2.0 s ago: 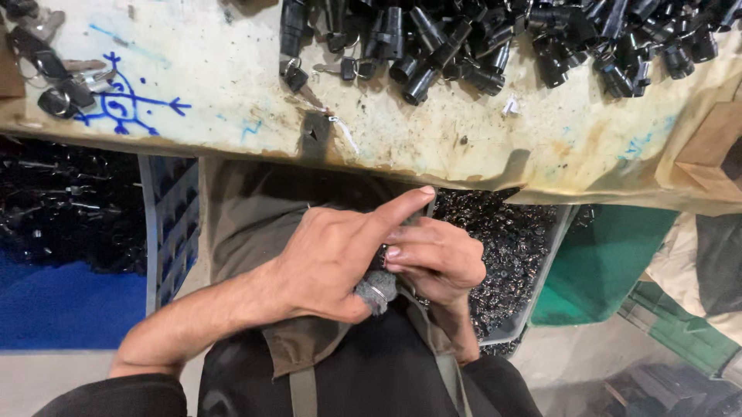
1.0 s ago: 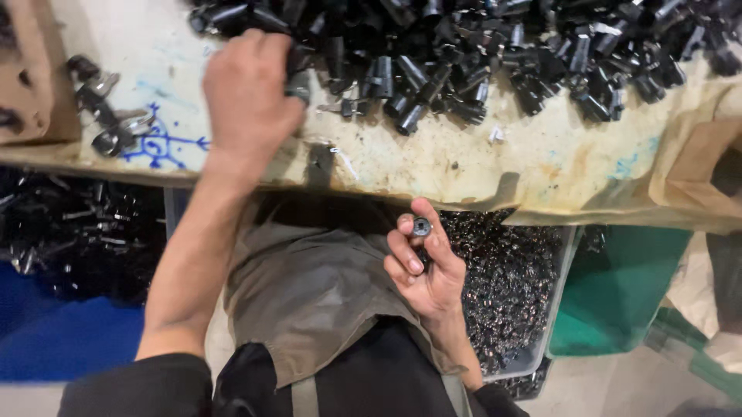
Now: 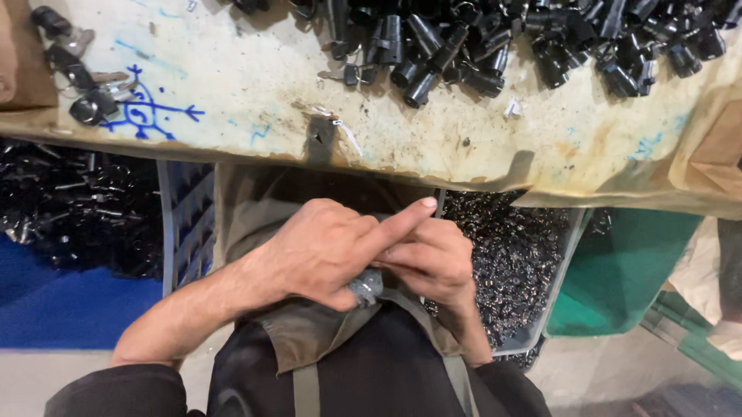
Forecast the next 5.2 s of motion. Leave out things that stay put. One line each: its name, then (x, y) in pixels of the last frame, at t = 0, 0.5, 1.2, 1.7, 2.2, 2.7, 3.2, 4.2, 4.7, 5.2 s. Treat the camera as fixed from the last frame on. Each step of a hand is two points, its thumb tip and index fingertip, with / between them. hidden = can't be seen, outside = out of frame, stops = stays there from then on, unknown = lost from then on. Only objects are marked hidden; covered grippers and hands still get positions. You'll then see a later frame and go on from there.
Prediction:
black lock housing with keys: hidden hidden (271, 11) (271, 11) (271, 11) outside (368, 229) hidden hidden hidden
black lock housing with keys: hidden hidden hidden hidden hidden hidden hidden hidden outside (381, 243)
small round black switch insert: hidden (419, 203) (430, 238) hidden hidden hidden hidden hidden hidden hidden
small round black switch insert: hidden hidden hidden hidden (458, 214) (439, 220) (420, 241) hidden hidden hidden
small round black switch insert: hidden hidden hidden hidden hidden hidden hidden (421, 198) (449, 205) (397, 244)
left hand: (349, 290)/(425, 195) (183, 98)/(153, 38) (358, 192)/(334, 169) (367, 286)/(413, 199) (172, 240)/(132, 159) (256, 24)/outside (385, 242)/(388, 192) (159, 174)/(107, 119) (236, 44)/(234, 11) (391, 263)/(411, 191)
right hand: (376, 259)/(389, 248) (442, 197)/(415, 190) (455, 246)/(449, 233) (384, 262)/(393, 249) (495, 191)/(478, 174) (460, 219)/(434, 197) (430, 255)/(438, 241) (441, 191)/(421, 178) (459, 216)/(455, 185) (406, 252)/(420, 244)

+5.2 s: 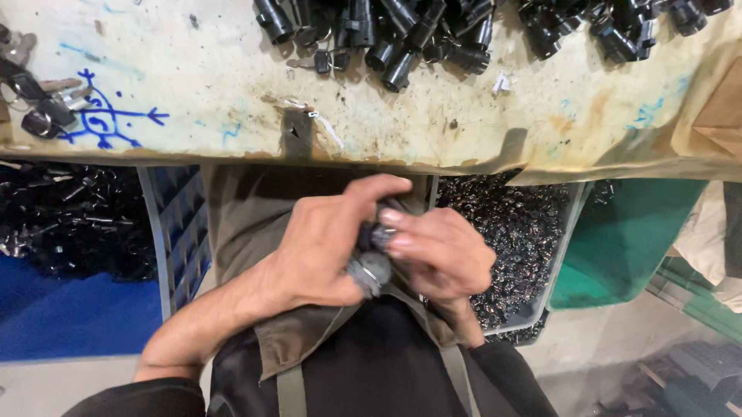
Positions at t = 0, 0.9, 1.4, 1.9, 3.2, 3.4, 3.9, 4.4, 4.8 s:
black lock housing with keys: hidden hidden hidden hidden (230, 98) (230, 98) (230, 98) (235, 56) (347, 217)
handful of small black switch inserts: hidden hidden hidden (514, 230) (442, 275) (441, 264) (441, 210) (424, 219) (417, 244)
left hand: (380, 255)/(394, 181) (159, 22)/outside outside (322, 33)/outside (391, 267)/(420, 189) (379, 275)/(430, 186) (233, 231)/(150, 145) (241, 88)/(249, 42) (369, 225)/(372, 165)
right hand: (395, 243)/(407, 234) (477, 169)/(494, 172) (465, 169)/(484, 163) (540, 222)/(539, 202) (404, 252)/(417, 240) (388, 251)/(398, 242) (457, 198)/(442, 170) (455, 192)/(419, 174) (448, 240)/(438, 218)

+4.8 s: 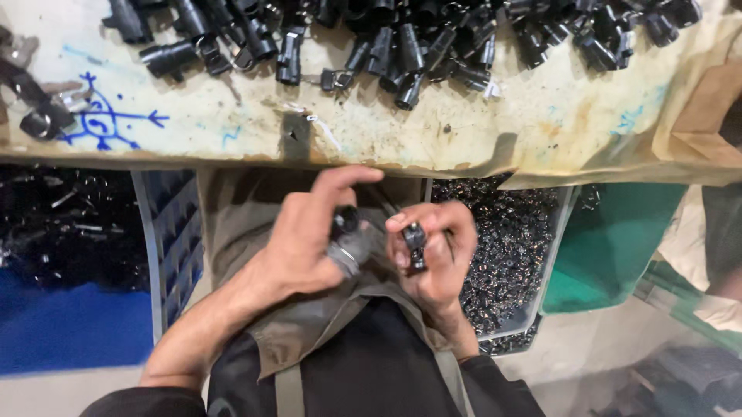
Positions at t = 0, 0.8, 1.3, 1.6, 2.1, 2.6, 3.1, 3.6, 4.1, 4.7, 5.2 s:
black lock housing with keys: (170, 58) (170, 58) (156, 54) (148, 52) (167, 144) (352, 241) hidden hidden hidden hidden hidden
black lock housing with keys: hidden hidden hidden hidden hidden hidden hidden hidden hidden (357, 251) (254, 192)
handful of small black switch inserts: (414, 246) (410, 212) (402, 214) (407, 223) (406, 231) (401, 224) (393, 232) (395, 214) (400, 226) (414, 235) (419, 222)
left hand: (366, 228)/(368, 169) (227, 238)/(173, 174) (158, 83)/(162, 26) (122, 116)/(132, 53) (140, 170)/(192, 125) (355, 245)/(362, 224) (351, 281)/(385, 185) (105, 247)/(17, 193) (91, 81)/(32, 40) (389, 252)/(375, 231) (191, 239)/(285, 196)
right hand: (444, 241)/(434, 220) (420, 206)/(408, 185) (430, 203)/(401, 183) (424, 208)/(399, 198) (431, 217)/(408, 203) (401, 231)/(393, 215) (364, 259)/(366, 246) (411, 183)/(389, 173) (424, 212)/(393, 220) (407, 241)/(412, 223) (399, 224)/(392, 209)

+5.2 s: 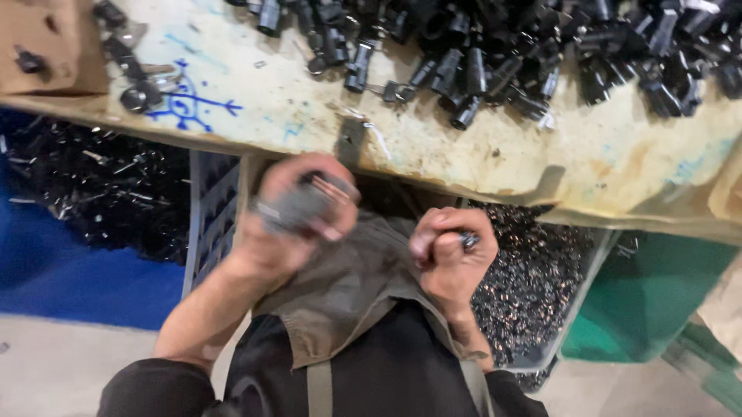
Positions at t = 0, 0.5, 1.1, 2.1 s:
black lock housing with keys: (315, 188) (227, 140) (391, 256) hidden
handful of small black switch inserts: (461, 241) (438, 232) hidden (450, 251)
left hand: (257, 222)/(339, 195) (236, 138)/(255, 136) (389, 279)/(435, 189) unknown
right hand: (441, 239)/(435, 224) (473, 211)/(430, 196) (391, 264)/(407, 248) (475, 237)/(439, 212)

